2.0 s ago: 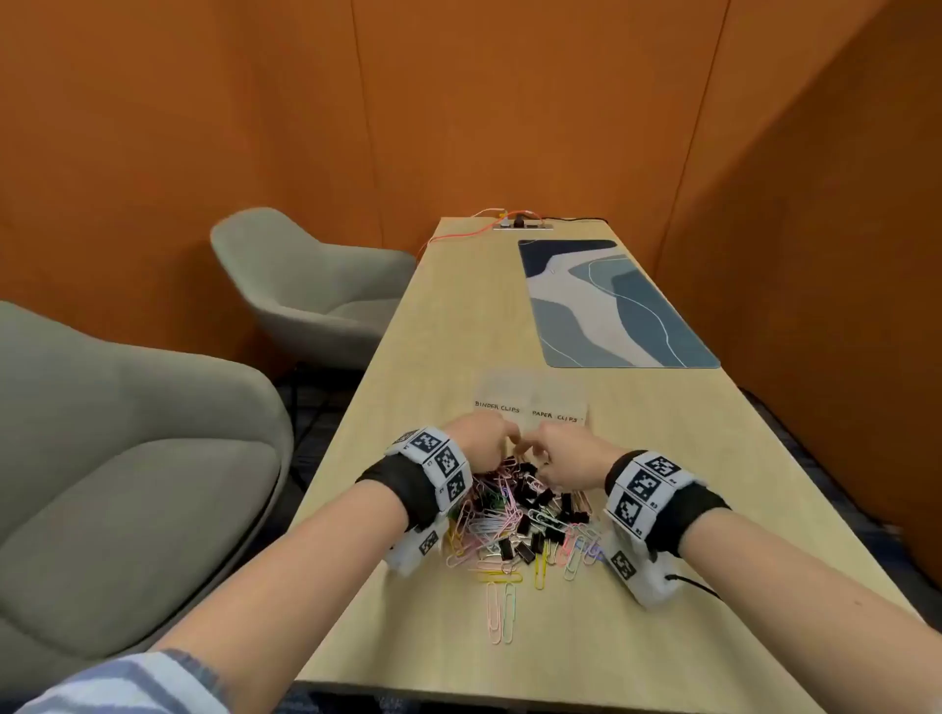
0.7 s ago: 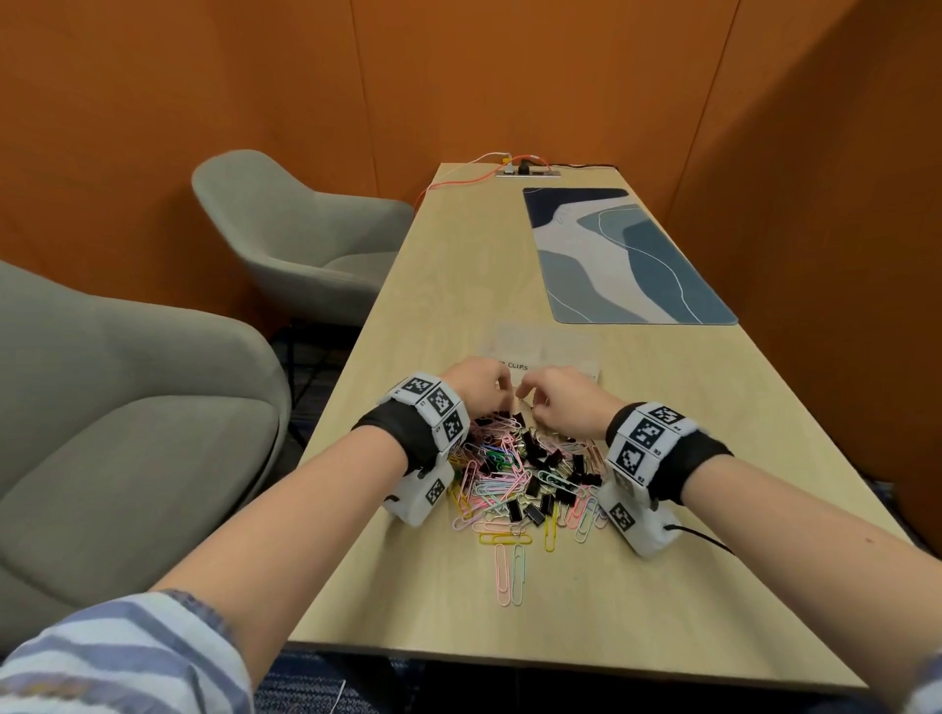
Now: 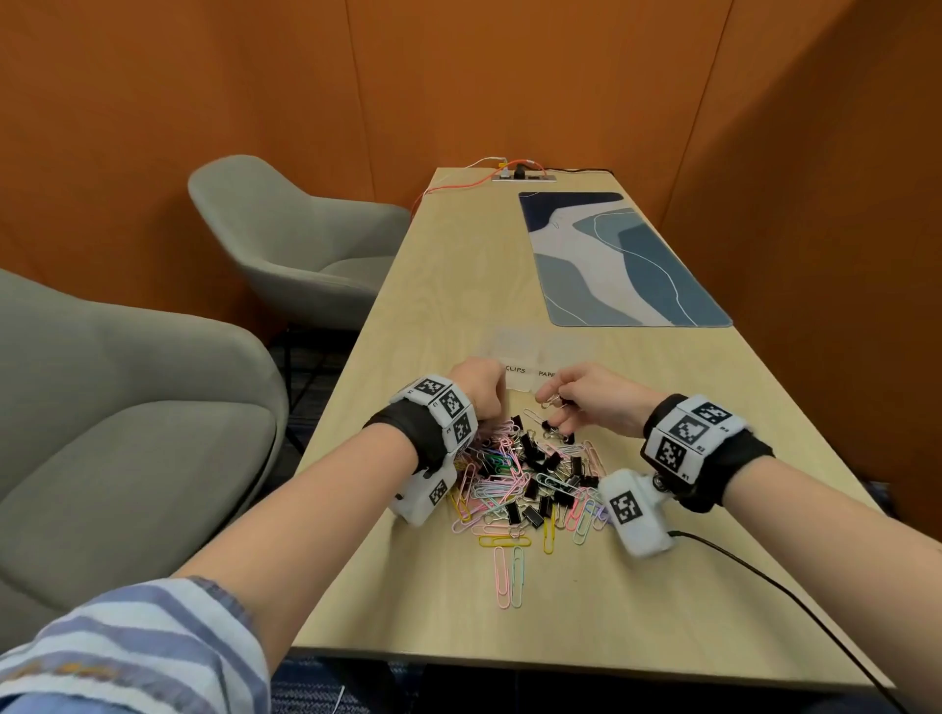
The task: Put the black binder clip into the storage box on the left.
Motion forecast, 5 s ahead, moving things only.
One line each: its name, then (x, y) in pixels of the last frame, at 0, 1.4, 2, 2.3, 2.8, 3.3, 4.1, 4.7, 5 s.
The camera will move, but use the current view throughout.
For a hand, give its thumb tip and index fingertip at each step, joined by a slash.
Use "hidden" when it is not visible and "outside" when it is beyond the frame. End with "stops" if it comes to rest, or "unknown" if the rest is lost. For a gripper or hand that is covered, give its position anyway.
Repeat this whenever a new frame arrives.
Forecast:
black binder clip: hidden (556, 408) (556, 407) (558, 407) (574, 369) (507, 327) hidden hidden hidden
black binder clip: hidden hidden (513, 380) (512, 369) (511, 352) hidden hidden hidden hidden
left hand: (490, 403)/(498, 393) (533, 415)/(513, 408) (520, 386)/(526, 389) (509, 340)/(501, 354) (519, 327)/(513, 341) (471, 310)/(478, 323) (479, 415)/(483, 410) (479, 380)/(489, 380) (464, 384)/(492, 398)
right hand: (575, 395)/(543, 404) (580, 404)/(586, 403) (578, 408)/(554, 398) (568, 412)/(555, 406) (576, 383)/(579, 372) (513, 332)/(516, 331) (526, 428)/(499, 425) (543, 399)/(514, 397) (544, 399)/(522, 405)

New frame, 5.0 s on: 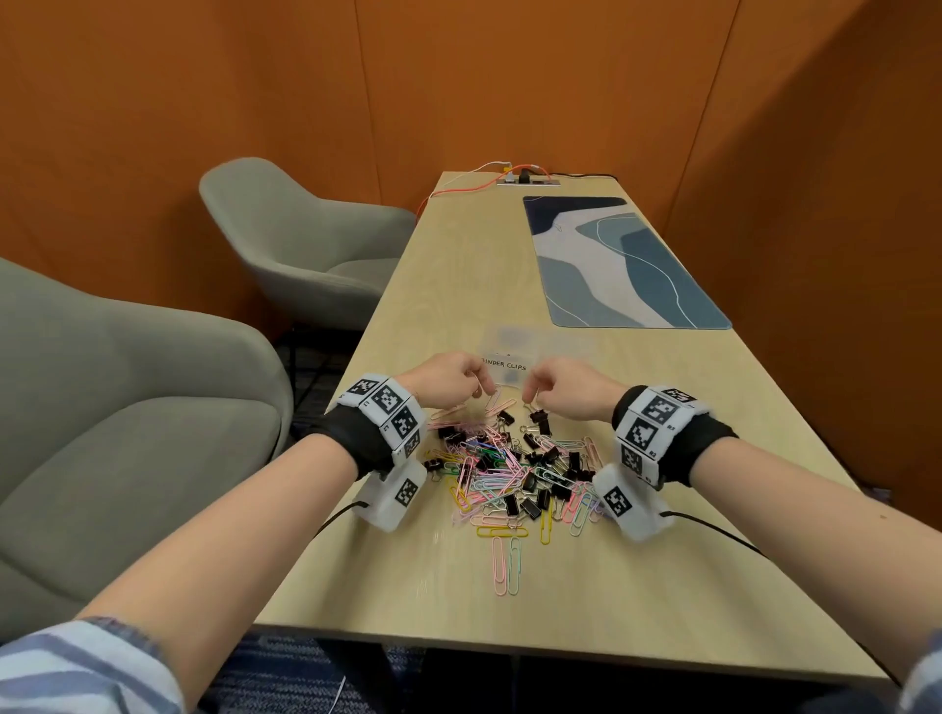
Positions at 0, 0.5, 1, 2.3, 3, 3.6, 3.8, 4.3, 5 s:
black binder clip: (539, 418) (533, 425) (544, 386) hidden hidden hidden hidden hidden hidden
left hand: (465, 380)/(492, 394) (522, 413)/(495, 400) (518, 389)/(494, 398) (510, 330)/(511, 336) (517, 412)/(520, 409) (495, 382)/(508, 388) (486, 375)/(504, 388) (463, 377)/(492, 390) (466, 440)/(458, 419)
right hand: (543, 396)/(522, 401) (545, 405)/(528, 408) (543, 375)/(537, 381) (524, 422)/(520, 423) (557, 429)/(544, 437) (551, 433)/(537, 432) (559, 417)/(550, 433) (549, 466)/(541, 452) (555, 462)/(546, 445)

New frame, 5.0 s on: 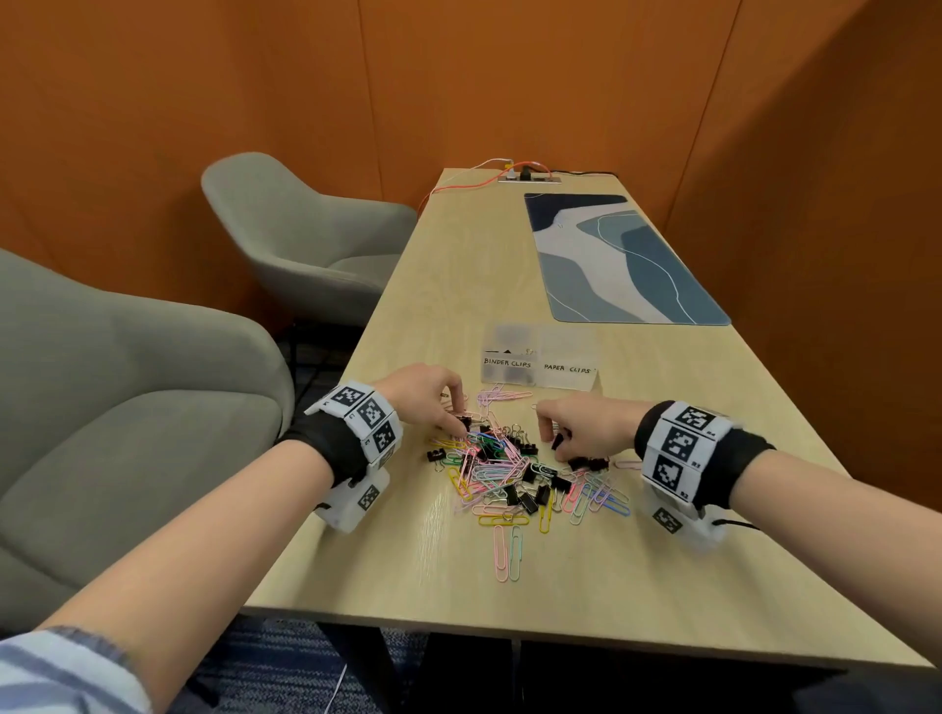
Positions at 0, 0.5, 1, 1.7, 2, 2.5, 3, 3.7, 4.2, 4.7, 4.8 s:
black binder clip: (558, 440) (560, 438) (558, 441) (541, 369) (521, 326) hidden hidden hidden hidden hidden hidden
left hand: (468, 431)/(459, 411) (463, 416)/(453, 410) (452, 432)/(448, 418) (474, 367)/(461, 363) (505, 330)/(481, 332) (489, 316)/(502, 322) (484, 419)/(493, 396) (471, 387)/(468, 405) (489, 413)/(466, 411) (481, 428)/(471, 415) (487, 421)/(471, 412)
right hand: (556, 453)/(546, 436) (556, 440)/(556, 429) (556, 446)/(564, 437) (548, 372)/(557, 370) (523, 329)/(532, 329) (531, 317)/(520, 321) (509, 414)/(493, 411) (569, 434)/(579, 419) (579, 429)/(573, 420) (589, 405)/(574, 410) (600, 408)/(588, 425)

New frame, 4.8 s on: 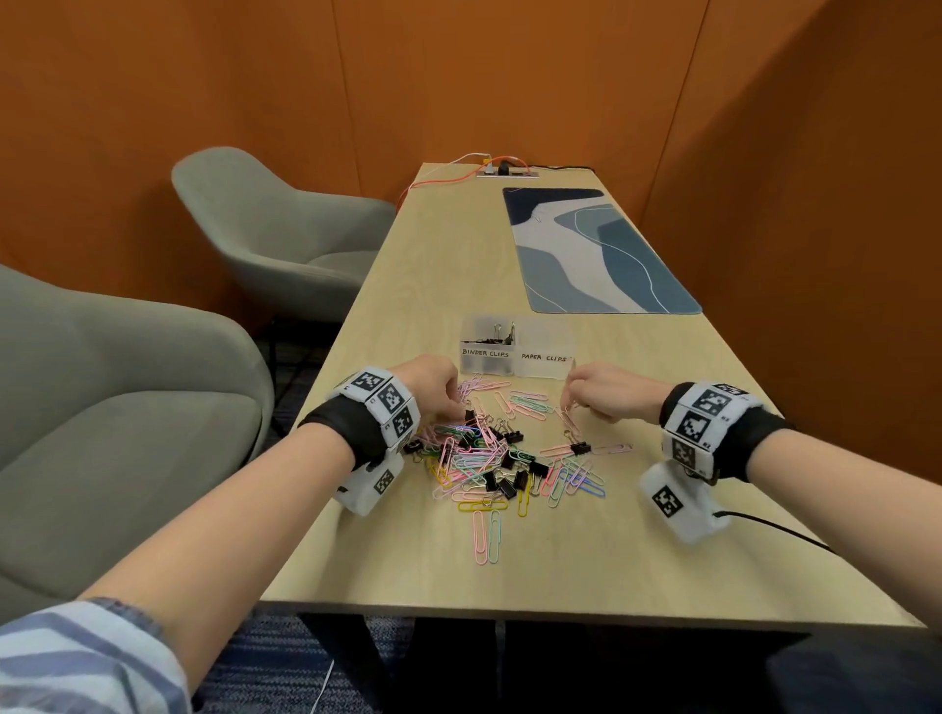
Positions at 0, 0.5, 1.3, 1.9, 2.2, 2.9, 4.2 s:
black binder clip: (580, 448) (579, 447) (572, 392) hidden hidden hidden hidden
black binder clip: (512, 437) (512, 437) (512, 437) (512, 437) (512, 437) (514, 411) hidden
left hand: (466, 411)/(450, 403) (488, 353)/(471, 358) (487, 305)/(492, 312) (438, 361)/(443, 365) (456, 401)/(465, 392) (476, 419)/(484, 399) (496, 401)/(492, 403)
right hand: (575, 394)/(565, 411) (561, 423)/(599, 446) (568, 384)/(579, 392) (496, 313)/(501, 319) (500, 334)/(490, 344) (525, 407)/(513, 406) (516, 432)/(502, 426)

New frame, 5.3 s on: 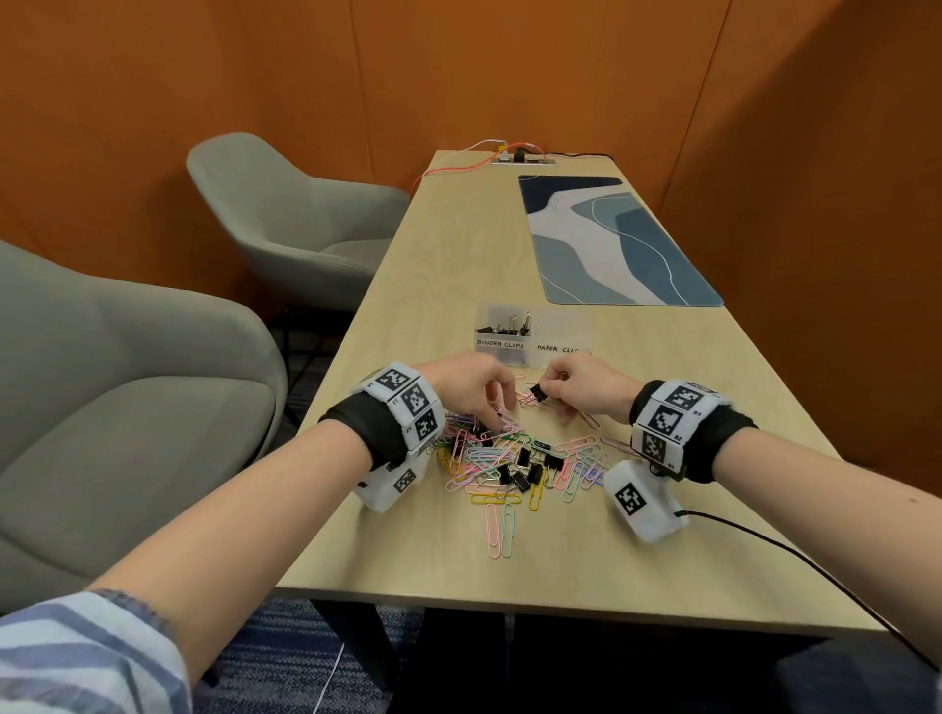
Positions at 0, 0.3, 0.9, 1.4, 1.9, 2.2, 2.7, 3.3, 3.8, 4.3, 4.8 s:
black binder clip: (537, 392) (540, 396) (544, 401) (551, 393) (547, 360) (534, 318) (520, 313) hidden hidden hidden hidden
black binder clip: hidden hidden (500, 405) (506, 416) (509, 389) (489, 341) hidden hidden hidden hidden hidden
black binder clip: hidden hidden hidden hidden hidden hidden hidden (477, 423) (516, 392) hidden hidden
black binder clip: (426, 437) (426, 437) (426, 437) (426, 437) (426, 437) (426, 437) (426, 437) (426, 437) (442, 418) hidden hidden
left hand: (502, 429)/(510, 408) (508, 425)/(508, 418) (484, 375)/(481, 376) (511, 408)/(505, 387) (508, 380)/(502, 381) (490, 333)/(479, 331) (503, 309)/(486, 307) (454, 393)/(451, 387) (442, 407)/(453, 408) (454, 391)/(458, 422) (477, 456)/(446, 442)
right hand: (544, 383)/(543, 393) (547, 388)/(546, 397) (548, 386)/(553, 405) (557, 381)/(555, 397) (552, 354)/(551, 367) (544, 319)/(540, 325) (523, 305)/(519, 309) (482, 420)/(473, 412) (516, 381)/(504, 389) (489, 401)/(495, 414) (519, 409)/(511, 399)

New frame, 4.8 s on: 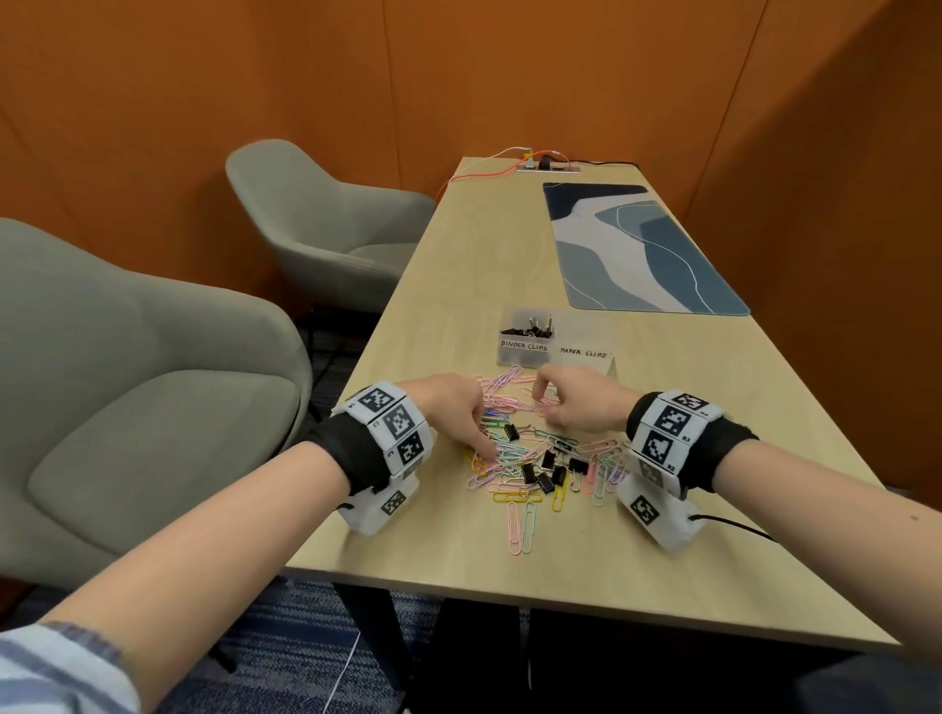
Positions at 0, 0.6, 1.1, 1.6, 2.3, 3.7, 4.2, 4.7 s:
black binder clip: (511, 431) (536, 413) (558, 397) (596, 405) hidden hidden hidden hidden
black binder clip: (577, 465) (577, 465) (577, 465) (577, 465) (577, 465) (573, 451) (597, 329) (554, 317)
left hand: (500, 453)/(469, 439) (484, 441)/(467, 442) (492, 407)/(482, 410) (506, 442)/(481, 421) (529, 385)/(511, 395) (551, 457)/(547, 435) (528, 309)/(518, 329) (519, 297)/(515, 310)
right hand: (542, 410)/(534, 399) (521, 414)/(530, 410) (561, 379)/(566, 402) (569, 387)/(587, 404) (562, 413)/(576, 425) (566, 467)/(577, 447) (571, 326)/(587, 326) (537, 308)/(544, 309)

